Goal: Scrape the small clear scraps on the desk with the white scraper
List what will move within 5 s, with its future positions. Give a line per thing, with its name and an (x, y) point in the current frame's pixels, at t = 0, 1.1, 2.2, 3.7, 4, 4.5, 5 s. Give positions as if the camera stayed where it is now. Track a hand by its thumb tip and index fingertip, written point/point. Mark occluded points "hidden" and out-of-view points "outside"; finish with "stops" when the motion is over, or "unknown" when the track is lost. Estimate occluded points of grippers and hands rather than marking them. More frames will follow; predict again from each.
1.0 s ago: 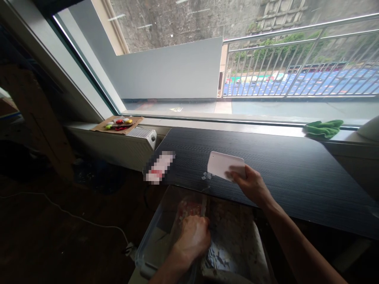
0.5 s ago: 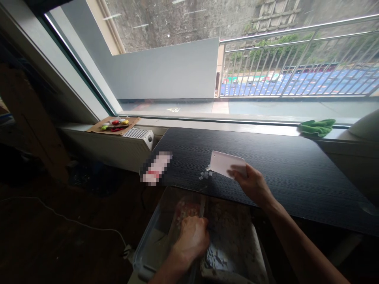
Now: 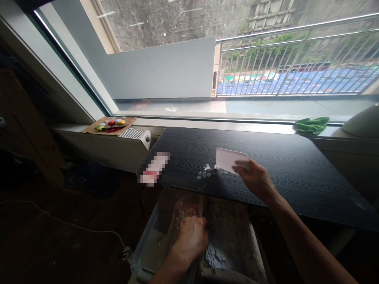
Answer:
white plastic scraper: (232, 161) (232, 167) (245, 182) (216, 170) (215, 172) (206, 179) (217, 165)
clear plastic box: (166, 234) (167, 234) (164, 233) (178, 229) stops
patterned fabric basket: (231, 240) (231, 242) (227, 239) (243, 240) (242, 239) (243, 240) (239, 238)
left hand: (202, 230)/(203, 229) (201, 230)/(203, 230) (197, 226)/(202, 225) (215, 232)/(215, 230) stops
right hand: (236, 167)/(235, 162) (239, 173)/(236, 169) (253, 188)/(249, 184) (221, 176)/(219, 173) (220, 180)/(218, 177) (213, 184)/(211, 181) (221, 172)/(221, 168)

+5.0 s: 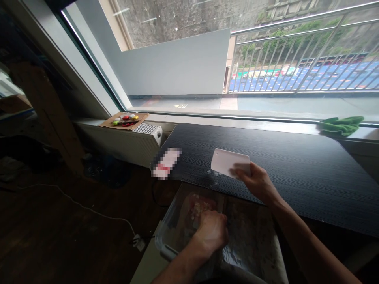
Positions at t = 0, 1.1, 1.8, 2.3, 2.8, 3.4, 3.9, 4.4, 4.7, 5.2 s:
white plastic scraper: (230, 163) (224, 170) (249, 169) (256, 162) (245, 161) (245, 159) (237, 162) (250, 170) (256, 175) (255, 177)
clear plastic box: (187, 223) (187, 224) (180, 225) (178, 225) (178, 225) (179, 226) (178, 226) (178, 226) (176, 224) (175, 224)
patterned fabric basket: (250, 239) (252, 240) (244, 239) (242, 239) (242, 240) (243, 241) (243, 241) (243, 242) (240, 240) (238, 238)
left hand: (223, 230)/(223, 228) (224, 230)/(224, 228) (215, 226)/(216, 226) (212, 226)/(214, 226) (213, 226)/(214, 227) (213, 227)/(214, 226) (214, 227)/(215, 227) (213, 226)/(215, 226) (209, 221)/(214, 220) (208, 219)/(214, 218)
right hand: (234, 171)/(234, 166) (227, 176)/(226, 173) (252, 177)/(251, 173) (257, 171)/(256, 167) (251, 168)/(250, 164) (250, 166)/(249, 162) (243, 169)/(242, 165) (257, 178)/(255, 174) (263, 182)/(259, 178) (262, 184)/(258, 181)

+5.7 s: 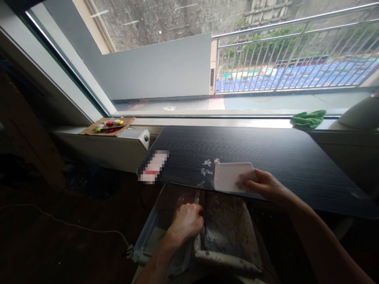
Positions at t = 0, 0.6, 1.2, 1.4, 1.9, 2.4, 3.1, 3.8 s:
white plastic scraper: (235, 177) (249, 164) (226, 168) (227, 166) (224, 168) (221, 168) (222, 164) (213, 171)
clear plastic box: (165, 228) (181, 228) (181, 226) stops
patterned fabric basket: (227, 233) (245, 238) (243, 234) stops
left hand: (198, 218)/(203, 216) (215, 225)/(216, 224) (217, 227)/(216, 225) (216, 227)/(215, 225) (217, 227)/(216, 225) stops
right hand: (241, 181)/(238, 178) (254, 170)/(252, 166) (231, 173)/(230, 169) (231, 172)/(230, 169) (228, 173)/(227, 171) (224, 173)/(224, 170) (226, 169)/(226, 166) (218, 175)/(217, 172)

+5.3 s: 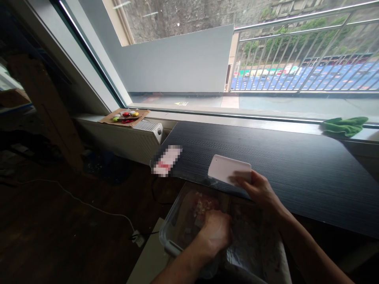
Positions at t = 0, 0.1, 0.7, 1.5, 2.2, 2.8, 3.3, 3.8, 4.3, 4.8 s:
white plastic scraper: (229, 170) (235, 167) (222, 179) (229, 171) (252, 172) (239, 161) (226, 162) (234, 169) (234, 177) (229, 180)
clear plastic box: (191, 221) (191, 221) (191, 222) (190, 223) (179, 220) (179, 219) (180, 222) (181, 223) (187, 221) (188, 220)
patterned fabric basket: (255, 239) (255, 239) (255, 240) (254, 241) (241, 237) (241, 235) (242, 235) (244, 236) (250, 236) (249, 237)
pile of small clear scraps: (216, 169) (216, 169) (216, 169) (216, 169) (216, 169) (225, 168) (216, 174) (213, 178) (207, 178) (203, 178)
left hand: (227, 231)/(226, 229) (227, 231)/(226, 228) (226, 232)/(227, 231) (227, 231)/(227, 229) (213, 226)/(213, 226) (214, 226)/(213, 223) (215, 227)/(214, 225) (218, 229)/(217, 228) (223, 233)/(222, 230) (224, 233)/(223, 230)
right hand: (235, 176)/(233, 172) (237, 175)/(236, 172) (228, 181)/(226, 178) (232, 180)/(230, 177) (258, 179)/(252, 173) (243, 169)/(237, 165) (234, 168)/(227, 165) (236, 177)/(232, 172) (238, 186)/(234, 179) (234, 188)/(231, 183)

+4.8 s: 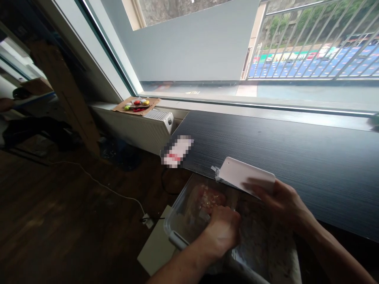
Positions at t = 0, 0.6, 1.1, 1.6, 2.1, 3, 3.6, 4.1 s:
white plastic scraper: (246, 177) (253, 174) (247, 177) (254, 175) (245, 177) (244, 174) (247, 168) (240, 176)
right hand: (252, 186)/(247, 180) (255, 184)/(252, 177) (254, 186)/(251, 179) (261, 182)/(258, 177) (251, 182)/(247, 180) (251, 179)/(247, 173) (251, 177)/(248, 171) (246, 181)/(242, 176)

